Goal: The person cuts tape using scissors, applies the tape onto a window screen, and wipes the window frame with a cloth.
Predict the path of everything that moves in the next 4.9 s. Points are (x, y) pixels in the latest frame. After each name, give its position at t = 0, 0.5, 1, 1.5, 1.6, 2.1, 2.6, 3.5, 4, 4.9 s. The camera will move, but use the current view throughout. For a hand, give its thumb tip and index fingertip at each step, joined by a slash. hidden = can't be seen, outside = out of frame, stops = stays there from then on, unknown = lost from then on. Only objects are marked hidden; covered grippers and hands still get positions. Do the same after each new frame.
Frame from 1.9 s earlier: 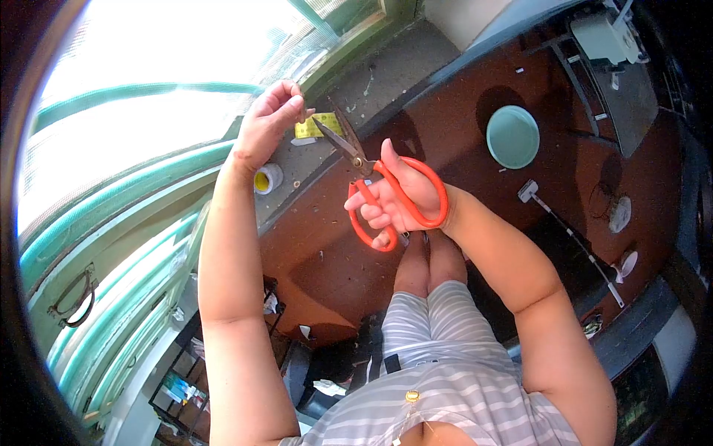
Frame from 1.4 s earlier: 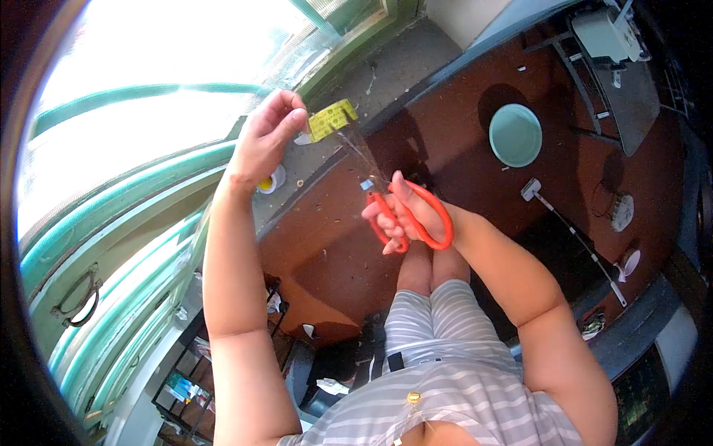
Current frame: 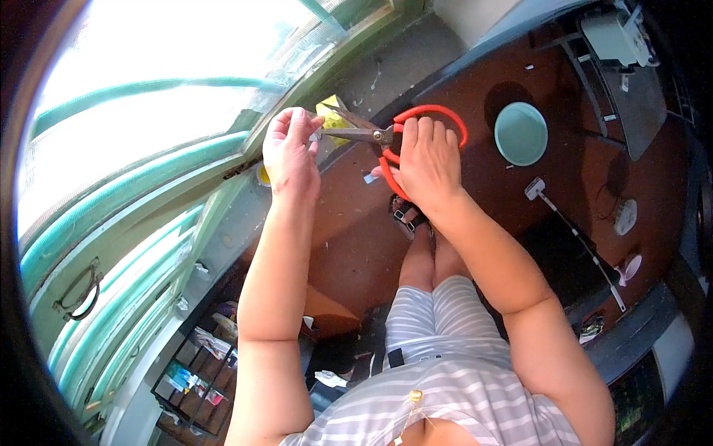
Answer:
red-handled scissors: (390, 138) (433, 153) (382, 229) (365, 203) (363, 199) (351, 173) (351, 159) (353, 159) (356, 158) (330, 439)
yellow tape roll: (334, 118) (324, 118) (342, 123) (327, 142) (332, 128) (341, 116) (344, 112) (346, 108) (347, 111) (239, 279)
left hand: (298, 110)/(298, 110) (285, 111)/(285, 111) (283, 129)/(281, 126) (285, 133)/(281, 125) (286, 130)/(282, 124) (287, 117)/(283, 115) (290, 110)/(287, 106) (285, 115)/(284, 113) (279, 119)/(281, 118) (178, 321)/(172, 312)
right hand: (381, 172)/(411, 125) (412, 179)/(444, 144) (422, 201)/(362, 267) (400, 173)/(347, 238) (398, 169)/(344, 234) (383, 147)/(331, 205) (383, 139)/(331, 191) (375, 140)/(337, 192) (384, 136)/(342, 191) outside/(330, 420)

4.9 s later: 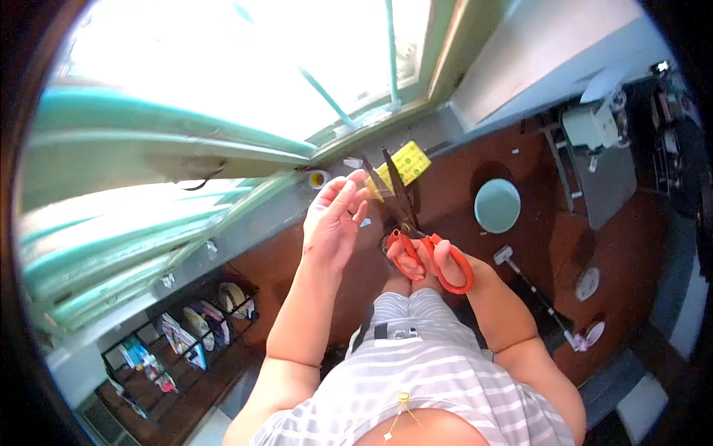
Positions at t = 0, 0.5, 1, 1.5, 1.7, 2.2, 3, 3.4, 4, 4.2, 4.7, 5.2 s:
red-handled scissors: (409, 232) (388, 277) (334, 345) (357, 351) (353, 354) (341, 323) (361, 347) (460, 318) (420, 148) (405, 144) (414, 142) (414, 142)
yellow tape roll: (402, 167) (277, 267) (111, 438) outside hidden (131, 437) (163, 412) (154, 333) (308, 244) (329, 220) (354, 198) (364, 197)
strip of clear tape: hidden hidden hidden hidden hidden hidden hidden (110, 336) (300, 228) (320, 204) (337, 178) (326, 196)
left hand: (348, 186)/(344, 184) (162, 271)/(161, 264) unknown
right hand: (446, 245)/(392, 258) (459, 445)/(316, 382) unknown

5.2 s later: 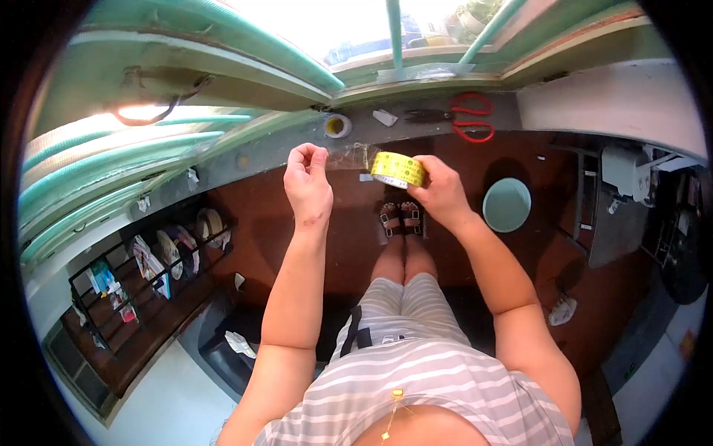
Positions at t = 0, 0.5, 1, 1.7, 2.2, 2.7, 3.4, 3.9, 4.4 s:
yellow tape roll: (397, 171) (403, 109) (405, 120) stops
strip of clear tape: (349, 157) (325, 173) (316, 206) hidden hidden hidden hidden hidden hidden
left hand: (318, 148)/(316, 149) (282, 163)/(288, 164) (263, 186)/(268, 179) unknown
right hand: (412, 184)/(416, 162) (411, 117)/(421, 97) (421, 129)/(410, 134) unknown

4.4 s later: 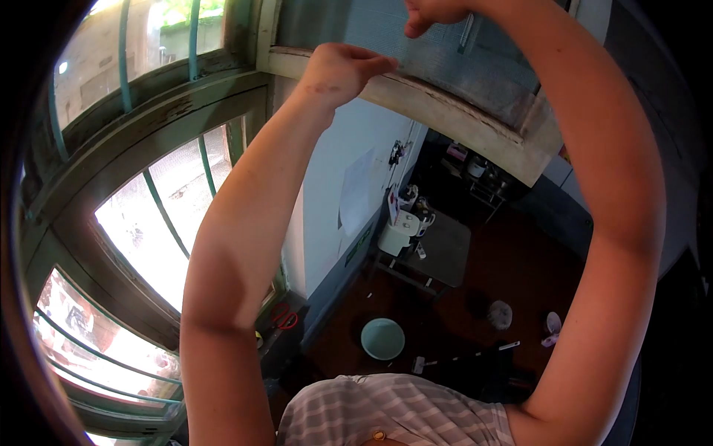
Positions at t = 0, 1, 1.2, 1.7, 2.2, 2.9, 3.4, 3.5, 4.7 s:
left hand: (390, 63)/(385, 65) (396, 67)/(381, 65) (397, 69)/(379, 65) (403, 73)/(368, 66) (406, 68)/(372, 67) (405, 75)/(375, 60) (393, 67)/(384, 50) (394, 64)/(390, 44) (425, 112)/(417, 74)
right hand: (413, 36)/(429, 15) (417, 35)/(421, 19) (419, 35)/(420, 20) (424, 38)/(422, 24) (435, 61)/(434, 37) (416, 47)/(427, 16) outside outside (579, 118)/(555, 107)

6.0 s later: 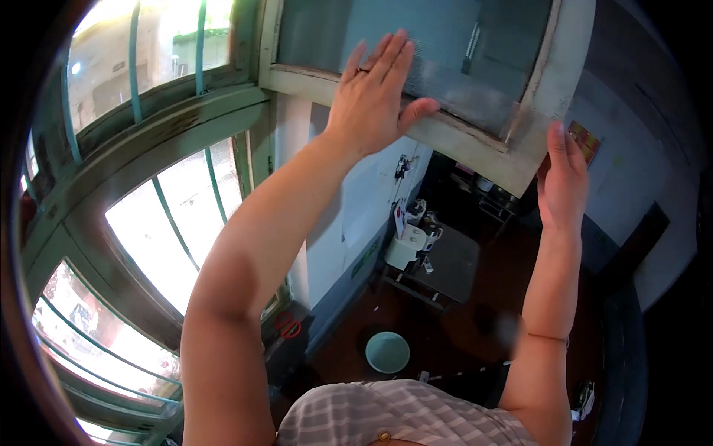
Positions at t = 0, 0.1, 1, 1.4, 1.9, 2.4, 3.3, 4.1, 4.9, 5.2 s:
left hand: (429, 106)/(406, 46) (434, 110)/(407, 46) (490, 195)/(491, 121) (488, 200)/(494, 128) (458, 163)/(466, 127) (393, 99)/(408, 77) (451, 178)/(458, 125) (442, 186)/(448, 130) (443, 178)/(443, 129) (438, 181)/(445, 129)
right hand: (561, 124)/(538, 115) (558, 124)/(538, 117) (533, 137)/(531, 113) (521, 118)/(527, 111) (509, 108)/(552, 125) (499, 122)/(557, 108) (554, 129)/(512, 110) (572, 165)/(502, 105) (588, 164)/(495, 100) (584, 164)/(498, 103)

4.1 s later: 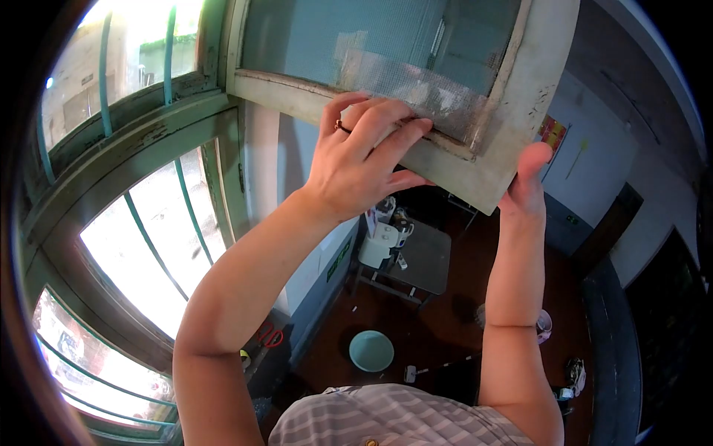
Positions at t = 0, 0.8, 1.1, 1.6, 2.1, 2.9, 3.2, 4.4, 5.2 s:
left hand: (417, 182)/(421, 128) (417, 174)/(416, 127) (413, 177)/(419, 127) (409, 175)/(420, 122) (412, 179)/(431, 124) (410, 180)/(427, 132) (414, 173)/(393, 122) (389, 169)/(415, 127) (380, 169)/(412, 131)
right hand: (545, 155)/(473, 101) (560, 153)/(467, 96) (557, 153)/(468, 98) (554, 153)/(470, 98) (552, 147)/(480, 98) (557, 147)/(479, 95) (565, 150)/(498, 93) (565, 144)/(493, 91) (558, 158)/(474, 109)

